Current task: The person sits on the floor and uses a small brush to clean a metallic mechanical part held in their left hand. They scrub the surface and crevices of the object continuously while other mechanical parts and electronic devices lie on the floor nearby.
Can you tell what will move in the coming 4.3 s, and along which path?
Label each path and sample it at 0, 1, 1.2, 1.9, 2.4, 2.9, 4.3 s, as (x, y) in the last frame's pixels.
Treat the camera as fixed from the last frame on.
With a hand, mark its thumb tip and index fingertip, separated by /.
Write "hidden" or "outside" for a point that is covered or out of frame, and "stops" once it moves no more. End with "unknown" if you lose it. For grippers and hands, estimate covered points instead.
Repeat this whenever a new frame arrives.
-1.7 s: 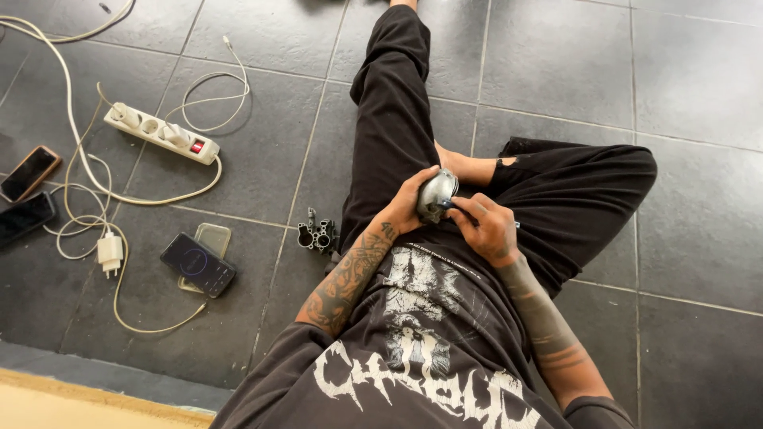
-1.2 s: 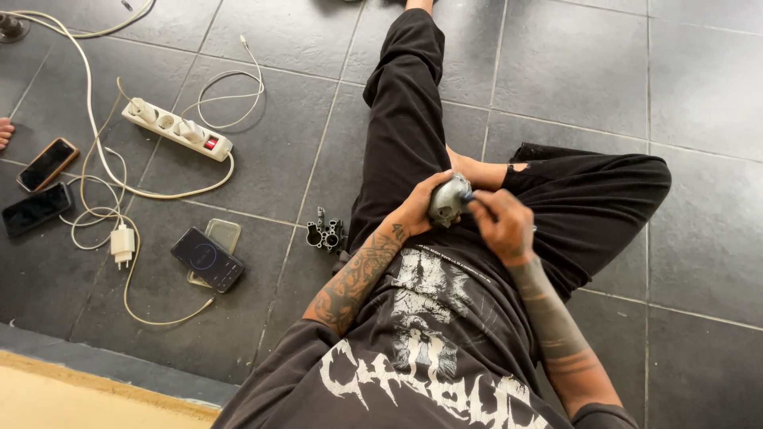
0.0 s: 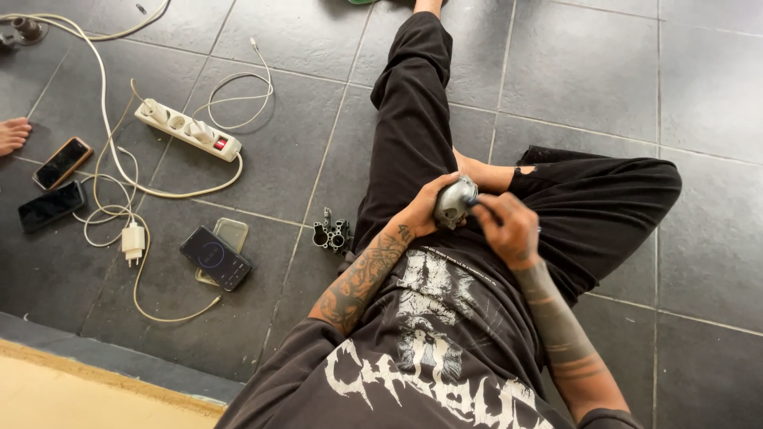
left hand: (459, 173)/(466, 190) (455, 170)/(471, 190) (453, 173)/(466, 193) (449, 171)/(461, 186) (451, 172)/(456, 184) (443, 163)/(466, 177) (452, 167)/(462, 180)
right hand: (475, 206)/(477, 198) (461, 218)/(462, 210) (477, 200)/(480, 193) (462, 214)/(465, 206) (471, 205)/(475, 198) (481, 199)/(485, 189) (470, 202)/(473, 193)

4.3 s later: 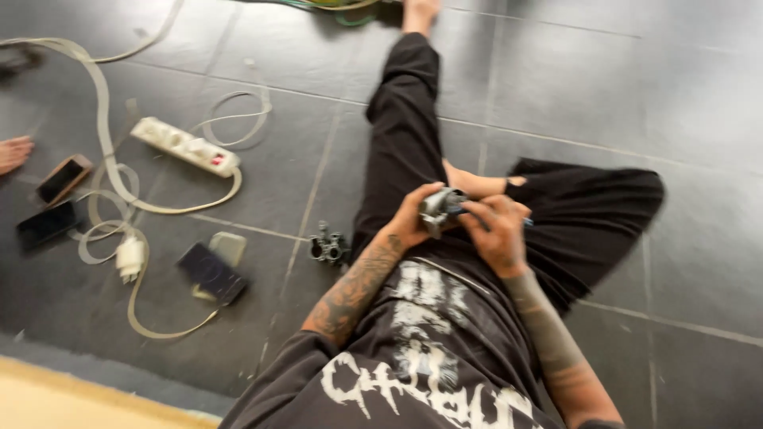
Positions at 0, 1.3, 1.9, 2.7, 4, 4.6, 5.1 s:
small blue-handled brush: (485, 213) (498, 213) (497, 212) (494, 213) (498, 212) (501, 212) (484, 221)
right hand: (461, 215)/(464, 206) (476, 209)/(481, 199) (475, 209)/(479, 200) (471, 210)/(474, 202) (474, 209)/(479, 200) (476, 206)/(482, 198) (457, 222)/(462, 215)

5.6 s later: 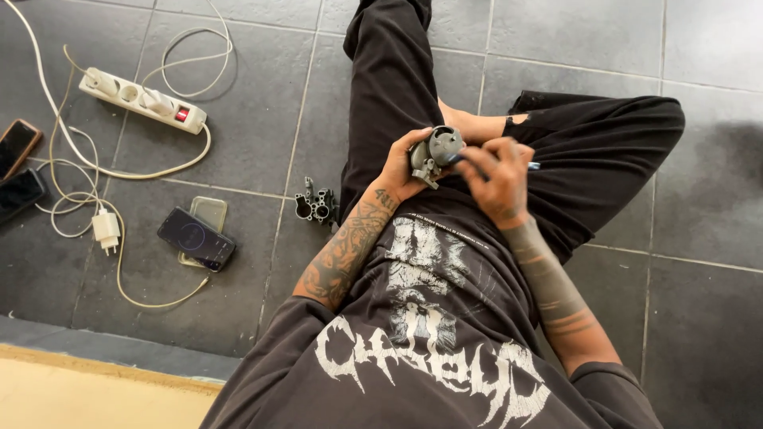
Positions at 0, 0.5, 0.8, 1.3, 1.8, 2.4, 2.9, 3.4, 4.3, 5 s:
right hand: (463, 159)/(468, 150) (469, 154)/(475, 143) (461, 160)/(468, 149) (455, 174)/(460, 162) (470, 156)/(477, 148) (471, 158)/(476, 149) (451, 173)/(455, 162) stops

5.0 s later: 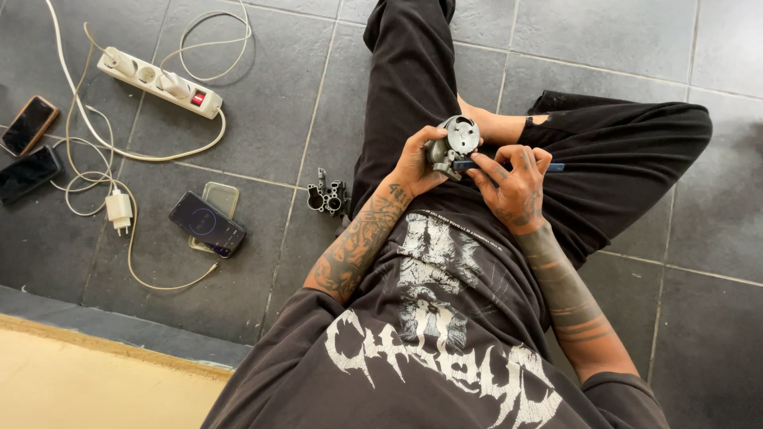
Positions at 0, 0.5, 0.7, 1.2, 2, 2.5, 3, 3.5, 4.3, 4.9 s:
small blue-handled brush: (504, 166) (506, 166) (505, 166) (504, 167) (503, 167) (503, 166) (502, 166) (502, 167) (507, 168) (525, 159)
right hand: (470, 168)/(474, 155) (469, 168)/(476, 154) (470, 168)/(475, 155) (469, 170)/(474, 157) (469, 170)/(473, 155) (469, 169)/(474, 155) (468, 169)/(473, 155) (468, 170)/(474, 154) (475, 172)/(478, 156) (494, 152)/(500, 145)

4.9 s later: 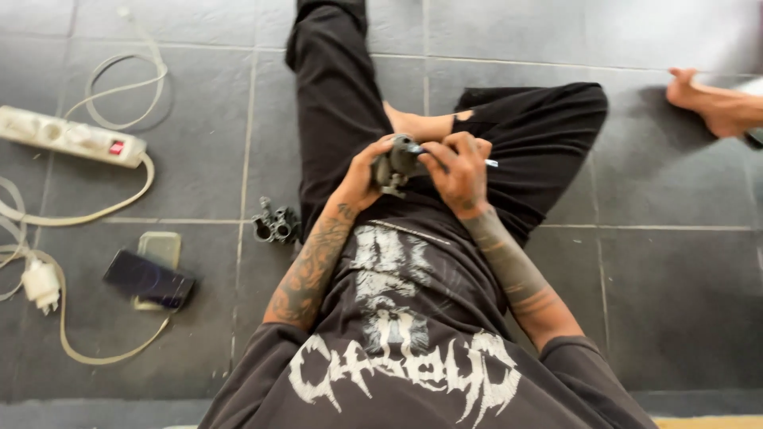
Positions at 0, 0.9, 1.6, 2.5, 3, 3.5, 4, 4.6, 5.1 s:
gray metal mechanical housing: (396, 163) (400, 173) (399, 175) (403, 170) (395, 167) (401, 170) (404, 169) (411, 178) (415, 180)
small blue-handled brush: (451, 156) (447, 153) (441, 158) (447, 137) (435, 156) (435, 158) (444, 142) (450, 150) (471, 132)
left hand: (391, 141)/(403, 131) (402, 147)/(410, 142) (401, 142)/(409, 153) (395, 138)/(406, 147) (392, 133)/(406, 134) (404, 137)/(412, 139) (402, 133)/(418, 132) (415, 146)/(435, 146) (418, 151)/(433, 150)
right hand: (421, 154)/(426, 147) (422, 148)/(426, 141) (417, 152)/(420, 146) (426, 136)/(430, 129) (411, 153)/(413, 147) (409, 155)/(413, 145) (430, 136)/(432, 133) (425, 147)/(427, 151) (433, 141)/(449, 146)

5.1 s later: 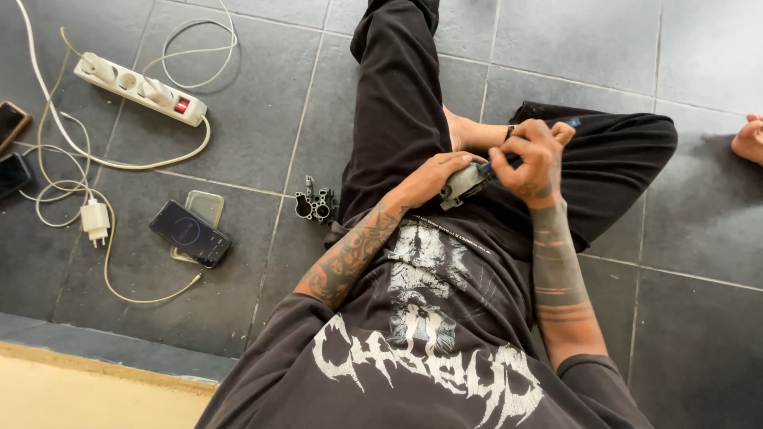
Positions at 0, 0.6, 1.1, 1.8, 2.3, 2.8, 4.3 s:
small blue-handled brush: (532, 145) (528, 144) (516, 155) (529, 150) (525, 147) (527, 145) (505, 162)
right hand: (490, 148)/(505, 156) (491, 141)/(504, 155) (486, 148)/(497, 163) (506, 135)/(519, 153) (495, 132)/(513, 153) (500, 130)/(515, 151) (496, 139)/(511, 165)

